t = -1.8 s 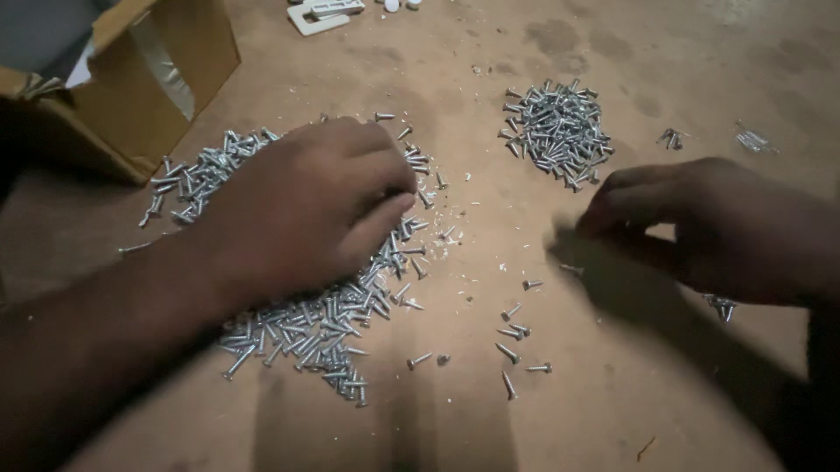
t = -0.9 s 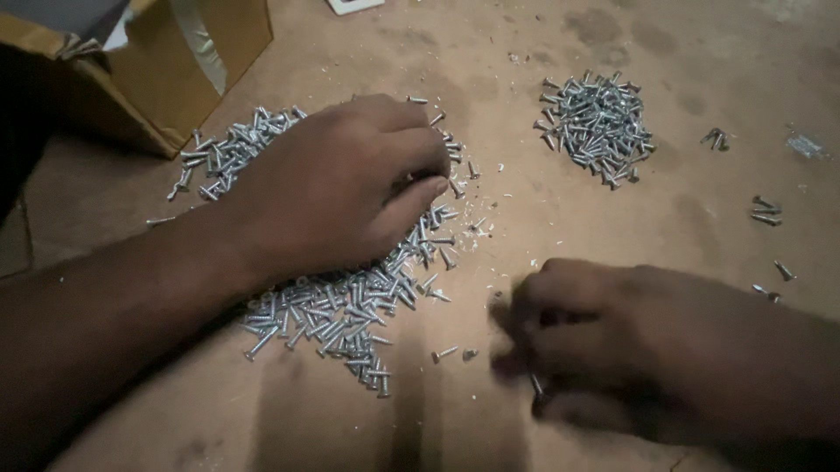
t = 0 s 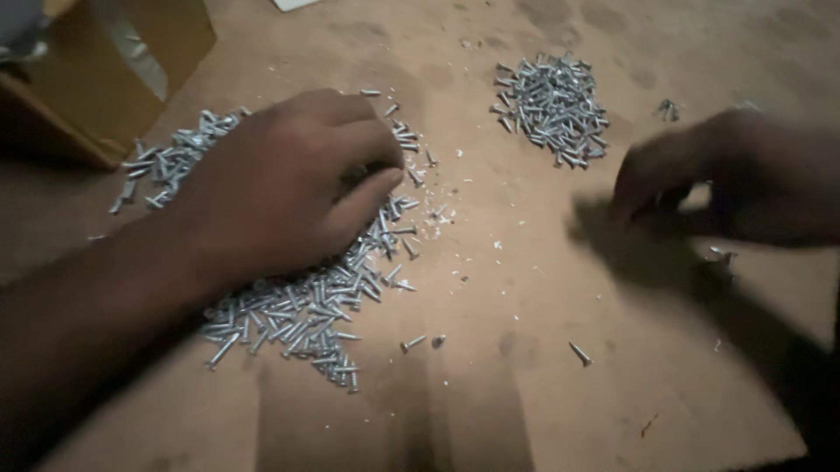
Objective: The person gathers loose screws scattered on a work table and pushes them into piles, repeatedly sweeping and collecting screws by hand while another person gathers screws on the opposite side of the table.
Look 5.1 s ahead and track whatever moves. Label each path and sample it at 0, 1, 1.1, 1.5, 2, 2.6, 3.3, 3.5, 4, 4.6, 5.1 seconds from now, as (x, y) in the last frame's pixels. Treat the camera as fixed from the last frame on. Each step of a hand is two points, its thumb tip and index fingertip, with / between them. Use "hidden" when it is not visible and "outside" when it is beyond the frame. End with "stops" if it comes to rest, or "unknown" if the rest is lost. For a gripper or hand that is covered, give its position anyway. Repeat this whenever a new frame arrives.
large pile of silver screws: (302, 275) (302, 275) (302, 275) (302, 275) (302, 275) (282, 227) (262, 196) (255, 203) (258, 212) (236, 192) (238, 190)
left hand: (389, 187)/(382, 168) (382, 165)/(376, 153) (385, 165)/(377, 150) (384, 156)/(377, 137) (292, 65)/(297, 25) (276, 107)/(351, 97) (373, 296)/(417, 252) (350, 304)/(362, 284) (307, 286)/(319, 260) (334, 260)/(325, 243) (327, 261)/(328, 241)
right hand: (648, 235)/(612, 224) (495, 393)/(417, 353) (527, 392)/(483, 368) (580, 187)/(551, 175) (567, 166)/(547, 140) (557, 169)/(543, 147) (554, 176)/(541, 145) (550, 181)/(542, 156) (553, 171)/(544, 151) (564, 176)/(549, 147) (591, 152)/(577, 129)

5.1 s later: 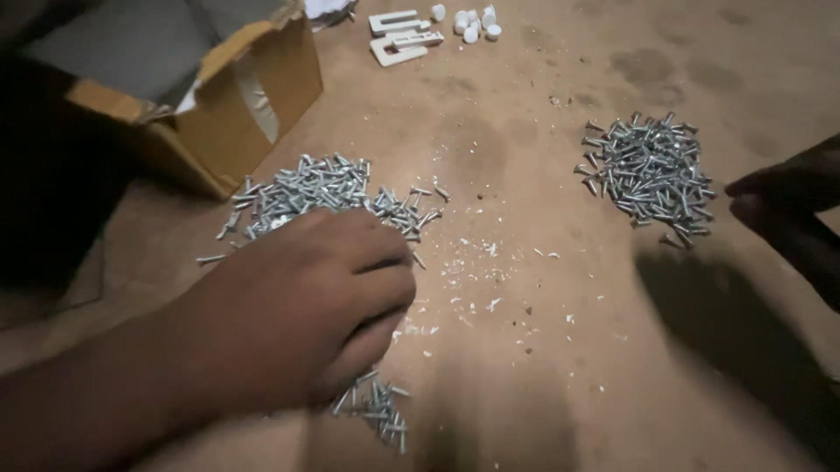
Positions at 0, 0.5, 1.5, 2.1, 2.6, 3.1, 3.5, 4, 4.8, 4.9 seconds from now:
large pile of silver screws: (322, 243) (328, 232) (318, 279) (355, 288) (336, 274) (384, 299) (354, 286) (357, 280) (305, 256) (305, 256)
cluster of silver screws: hidden hidden hidden hidden (516, 249) (536, 302) (555, 320) (499, 425) stops
left hand: (393, 326)/(397, 306) (389, 340)/(393, 308) (448, 310)/(439, 205) (405, 242)/(368, 157) (553, 396)/(553, 270) (483, 181)/(450, 113) (592, 381)/(611, 264) outside/(567, 431) (465, 354)/(516, 306) (452, 362)/(511, 317)
right hand: (691, 241)/(675, 213) (641, 261)/(637, 244) (653, 259)/(640, 235) (640, 284)/(628, 243) (648, 280)/(622, 245) (703, 241)/(667, 201) (703, 240)/(668, 207) (670, 280)/(637, 240) (607, 428)/(553, 383) (619, 415)/(555, 365)

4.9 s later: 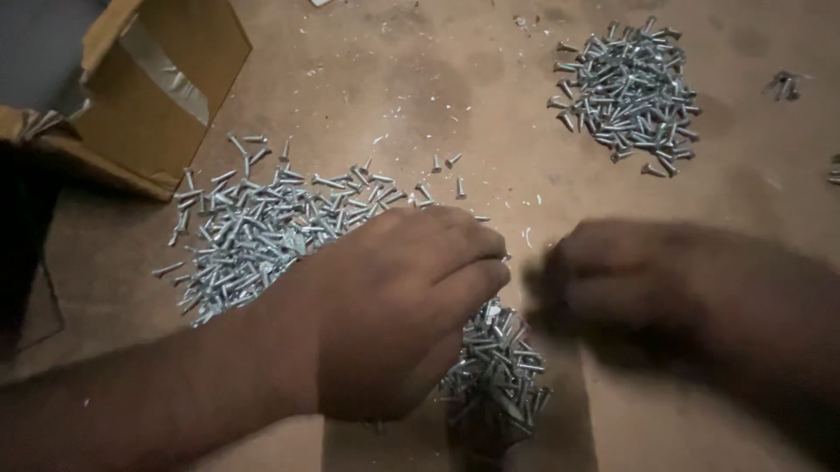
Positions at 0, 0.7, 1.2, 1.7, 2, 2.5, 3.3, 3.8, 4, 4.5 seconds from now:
left hand: (445, 327)/(496, 276) (483, 397)/(509, 310) (486, 385)/(504, 314) (487, 388)/(486, 322) (472, 359)/(468, 338) (461, 331)/(474, 299) (475, 350)/(495, 297) (473, 344)/(512, 259) (468, 340)/(504, 271) (467, 346)/(480, 303)
right hand: (609, 348)/(545, 312) (721, 179)/(691, 155) (710, 194)/(677, 164) (807, 112)/(817, 95) (698, 201)/(666, 175) (568, 361)/(548, 330) (654, 247)/(608, 204) (596, 262)/(554, 232) (601, 257)/(544, 221) (572, 258)/(547, 228)

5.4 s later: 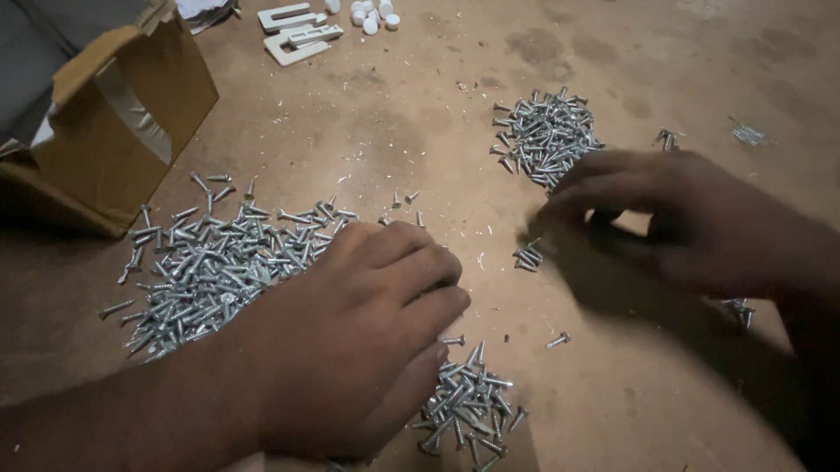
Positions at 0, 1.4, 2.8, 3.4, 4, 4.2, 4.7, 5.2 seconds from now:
left hand: (430, 364)/(449, 313) (418, 366)/(439, 311) (433, 362)/(457, 312) (407, 304)/(415, 268) (412, 298)/(428, 237) (406, 296)/(426, 234) (406, 298)/(426, 241) (416, 320)/(450, 270)
right hand: (591, 238)/(538, 219) (721, 242)/(712, 225) (725, 281)/(715, 256) (553, 278)/(508, 237) (564, 303)/(527, 286) (572, 245)/(548, 226) (558, 266)/(516, 240) (549, 256)/(513, 227)

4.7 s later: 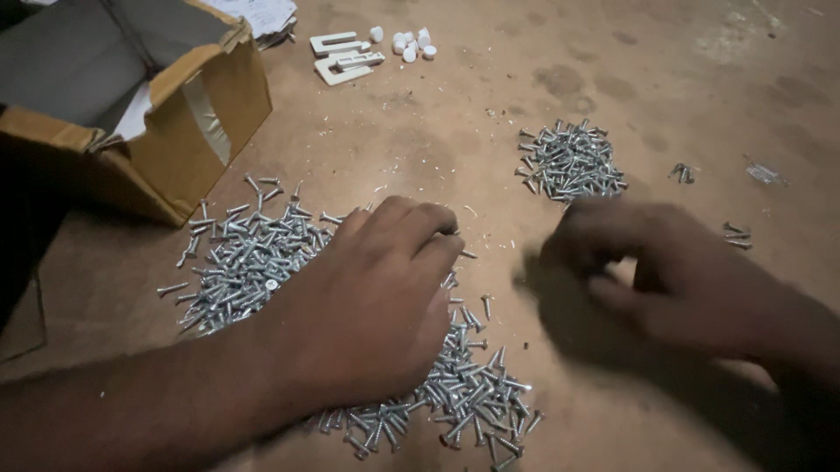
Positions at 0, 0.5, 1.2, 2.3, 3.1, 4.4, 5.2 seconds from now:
cluster of silver screws: (483, 400) (483, 400) hidden hidden (511, 393) (536, 382) (536, 382)
left hand: (432, 303)/(453, 251) (441, 323)/(474, 279) (438, 310)/(453, 266) (424, 308)/(429, 285) (425, 312)/(427, 289) (451, 316)/(448, 305) (450, 318)/(447, 307)
right hand: (576, 284)/(536, 257) (567, 275)/(534, 245) (554, 445)/(464, 377) (526, 407)/(516, 401) (533, 398)/(513, 394) (642, 245)/(622, 235) (617, 385)/(566, 366)

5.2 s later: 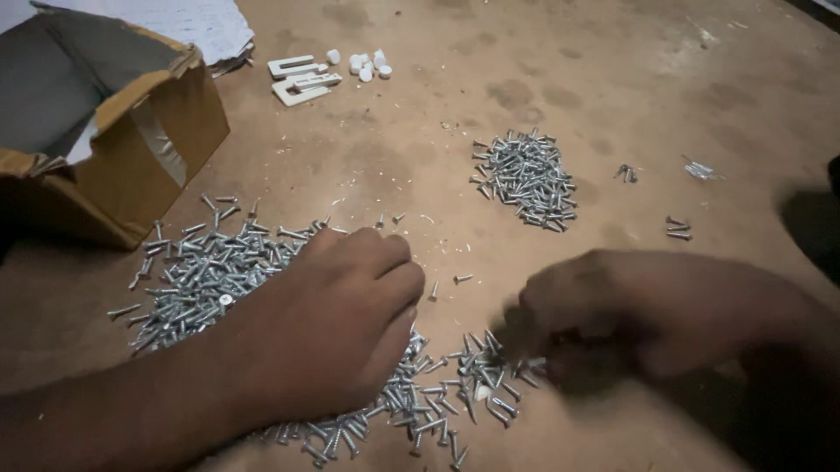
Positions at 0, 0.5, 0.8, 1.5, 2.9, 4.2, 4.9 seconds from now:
left hand: (406, 322)/(404, 312) (403, 328)/(400, 317) (388, 331)/(388, 312) (372, 334)/(371, 316) (402, 326)/(399, 313) (398, 328)/(395, 315) (394, 331)/(392, 319)
right hand: (573, 377)/(525, 362) (675, 166)/(664, 153) (698, 193)/(680, 177) (679, 213)/(661, 208) (564, 197)/(552, 181) (533, 292)/(513, 285) (586, 300)/(557, 284)

